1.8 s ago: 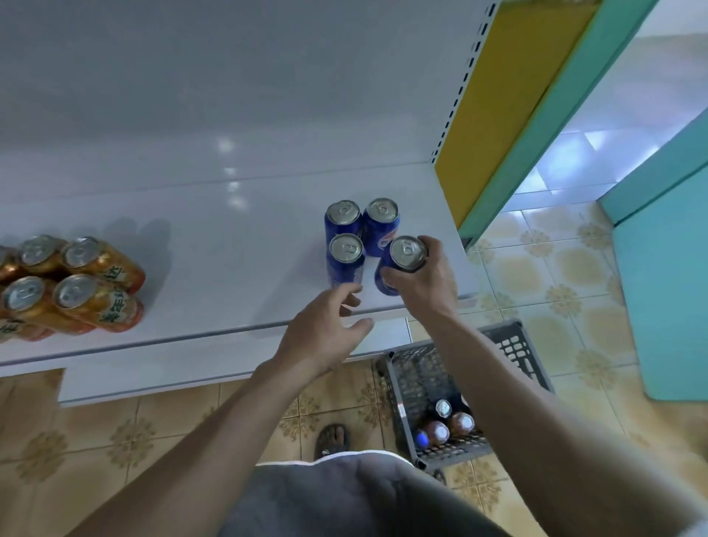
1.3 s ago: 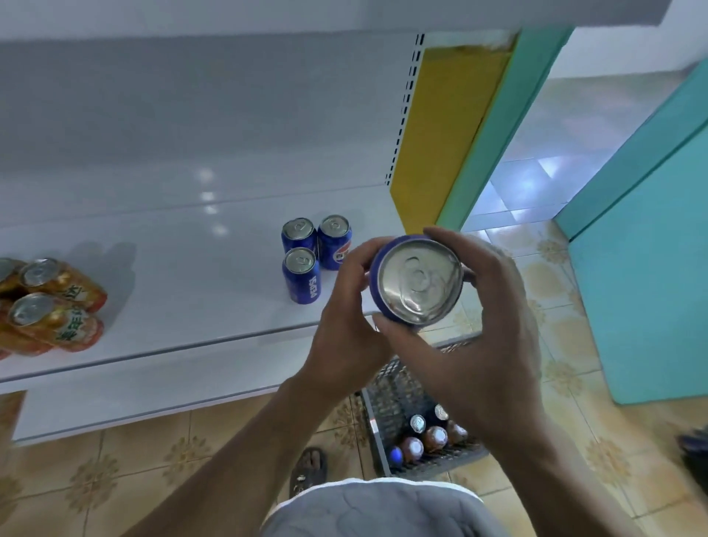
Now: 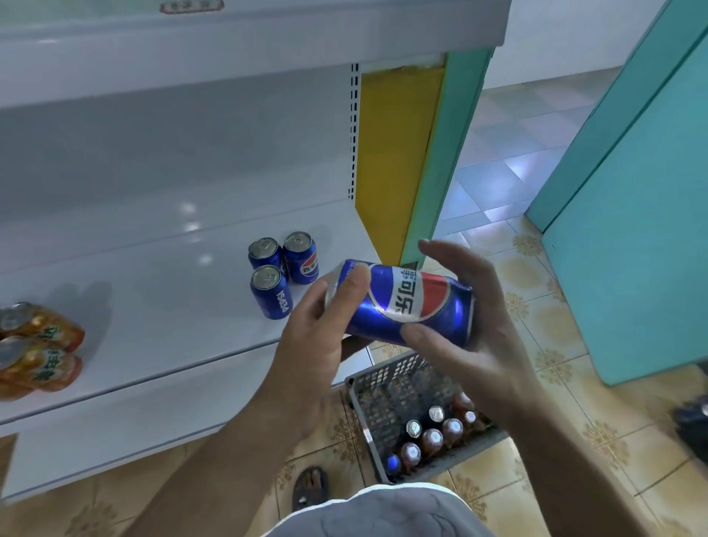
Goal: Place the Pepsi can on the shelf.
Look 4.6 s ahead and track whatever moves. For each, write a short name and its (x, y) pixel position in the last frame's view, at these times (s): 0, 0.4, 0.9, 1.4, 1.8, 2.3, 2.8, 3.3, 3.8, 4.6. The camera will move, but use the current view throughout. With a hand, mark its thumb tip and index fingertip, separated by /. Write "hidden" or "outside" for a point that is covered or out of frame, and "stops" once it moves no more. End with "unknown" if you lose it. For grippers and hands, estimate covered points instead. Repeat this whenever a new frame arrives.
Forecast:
blue Pepsi can: (403, 303) (406, 307) (411, 311) (416, 299) (438, 307) (447, 378) (476, 452) (541, 407) (452, 384) (450, 393)
left hand: (370, 278)/(380, 271) (376, 286)/(369, 261) (385, 304)/(376, 252) (387, 287)/(375, 252) (437, 349)/(410, 262) (452, 424)/(424, 359) (478, 500)/(444, 427) (515, 434)/(489, 415) (457, 404)/(446, 399) (456, 410)/(448, 404)
right hand: (404, 330)/(428, 250) (414, 329)/(438, 259) (439, 288)/(440, 271) (426, 314)/(449, 265) (468, 290)/(407, 311) (422, 420)/(449, 345) (463, 492)/(473, 425) (534, 419)/(530, 385) (453, 395)/(447, 372) (459, 397)/(451, 386)

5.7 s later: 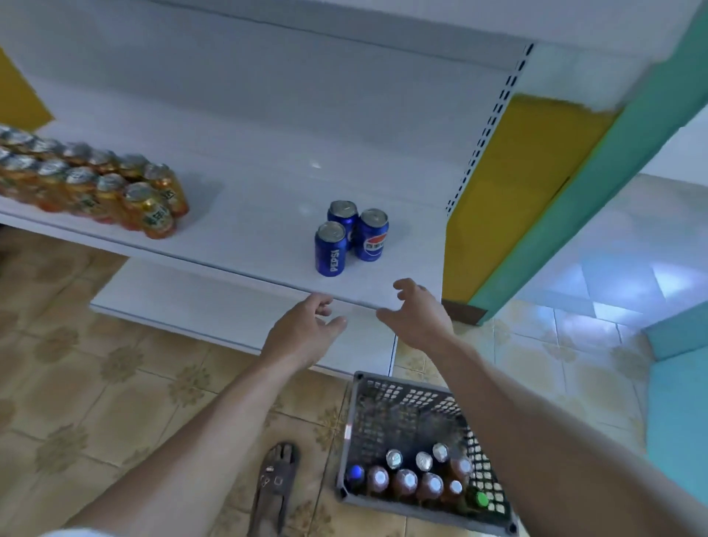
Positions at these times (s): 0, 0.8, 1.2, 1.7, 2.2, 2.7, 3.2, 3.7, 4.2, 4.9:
blue Pepsi can: (330, 249) (331, 253) (356, 241) (383, 250) (392, 266) (364, 226) (368, 249) (379, 250) (383, 244) (403, 255)
left hand: (347, 312)/(333, 296) (304, 285)/(299, 264) (359, 275)/(343, 200) (359, 291)/(352, 198) (355, 291)/(361, 195) (317, 185)/(341, 184) (336, 192)/(359, 209) (351, 226)/(358, 194) (346, 199)/(371, 203) (376, 280)/(384, 193)
right hand: (378, 307)/(395, 281) (307, 250)/(333, 238) (306, 241)/(356, 190) (352, 238)/(397, 209) (396, 255)/(333, 240) (351, 240)/(415, 195) (335, 251)/(389, 205) (381, 225)/(405, 236) (380, 245)/(420, 205) (413, 242)/(370, 264)

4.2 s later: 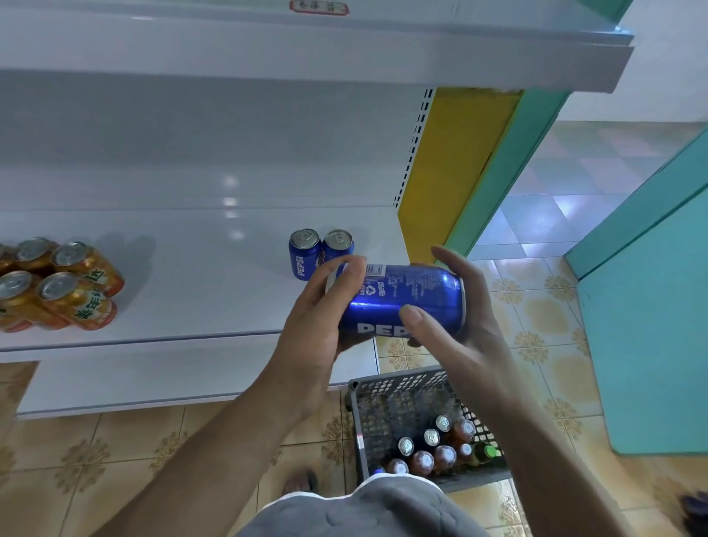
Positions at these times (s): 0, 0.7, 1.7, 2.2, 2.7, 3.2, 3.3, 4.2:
blue Pepsi can: (398, 300) (420, 306) (438, 413) (395, 436) (388, 446) (382, 455) stops
left hand: (361, 275)/(369, 258) (414, 348)/(394, 258) (406, 439)/(398, 404) (380, 468)/(371, 459) (355, 466)/(349, 458) (355, 478)/(348, 465) (358, 481)/(349, 463) (320, 328)/(308, 313)
right hand: (407, 311)/(425, 255) (421, 285)/(388, 321) (414, 434)/(436, 391) (392, 449)/(398, 423) (371, 458)/(376, 435) (389, 458)/(391, 450) (383, 443)/(392, 446) (338, 286)/(356, 256)

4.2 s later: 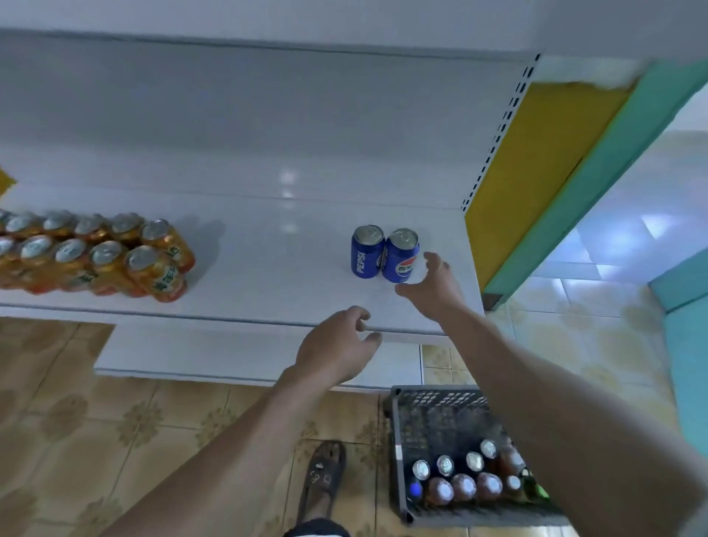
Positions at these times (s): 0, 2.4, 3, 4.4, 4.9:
blue Pepsi can: (399, 255) (503, 283) (524, 280) (559, 343) (518, 449)
left hand: (381, 328)/(369, 311) (538, 318)/(528, 209) (492, 234)/(498, 220) (566, 390)/(563, 280) (519, 481)/(498, 401)
right hand: (401, 287)/(422, 257) (533, 280)/(500, 261) (538, 289)/(574, 230) (567, 323)/(511, 352) (554, 433)/(504, 455)

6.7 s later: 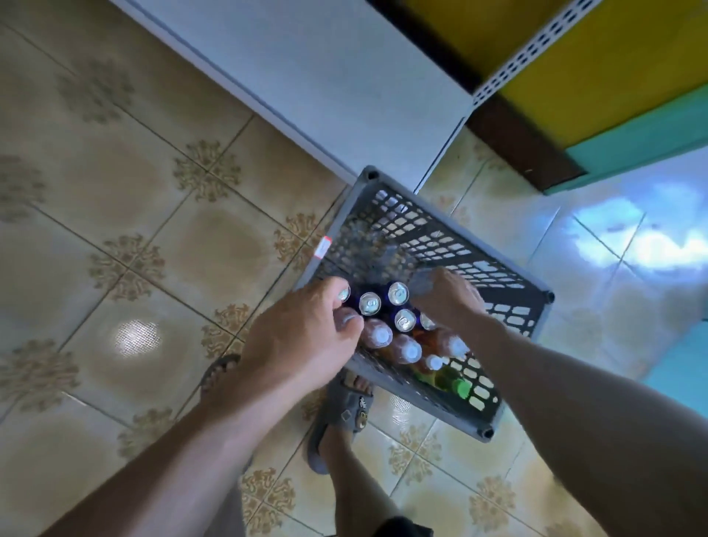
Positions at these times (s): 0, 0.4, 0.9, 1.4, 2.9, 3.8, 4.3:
right hand: (420, 294)/(419, 281) (397, 115)/(440, 65) unknown

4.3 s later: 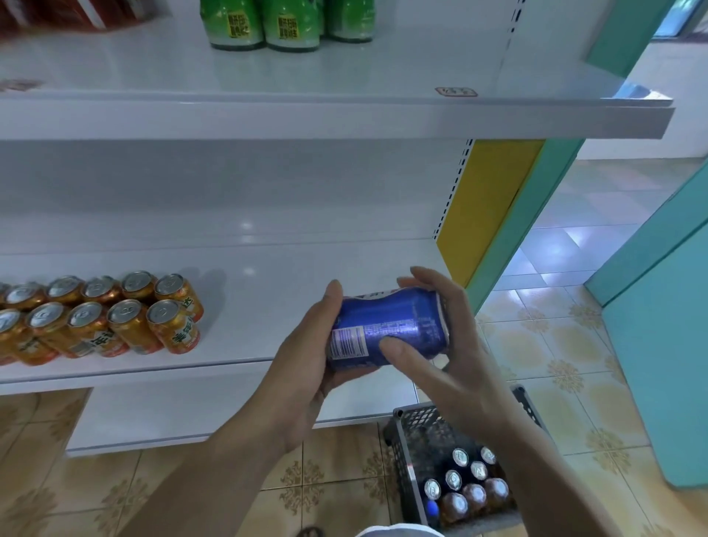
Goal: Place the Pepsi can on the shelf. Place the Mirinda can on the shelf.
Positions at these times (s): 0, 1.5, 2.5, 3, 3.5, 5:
blue Pepsi can: (387, 327) (460, 440) (426, 466) (418, 472) (418, 472) hidden
orange Mirinda can: (174, 327) (174, 327) (174, 327) (174, 327) (174, 327) (124, 316)
left hand: (344, 294)/(370, 298) (403, 444)/(406, 454) (403, 498)/(398, 499) (402, 502)/(393, 500) (316, 536)/(298, 525) (102, 349)/(97, 312)
right hand: (387, 343)/(407, 278) (443, 460)/(460, 414) (414, 480)/(414, 451) (425, 466)/(433, 465) (321, 464)/(324, 436) (98, 335)/(130, 298)

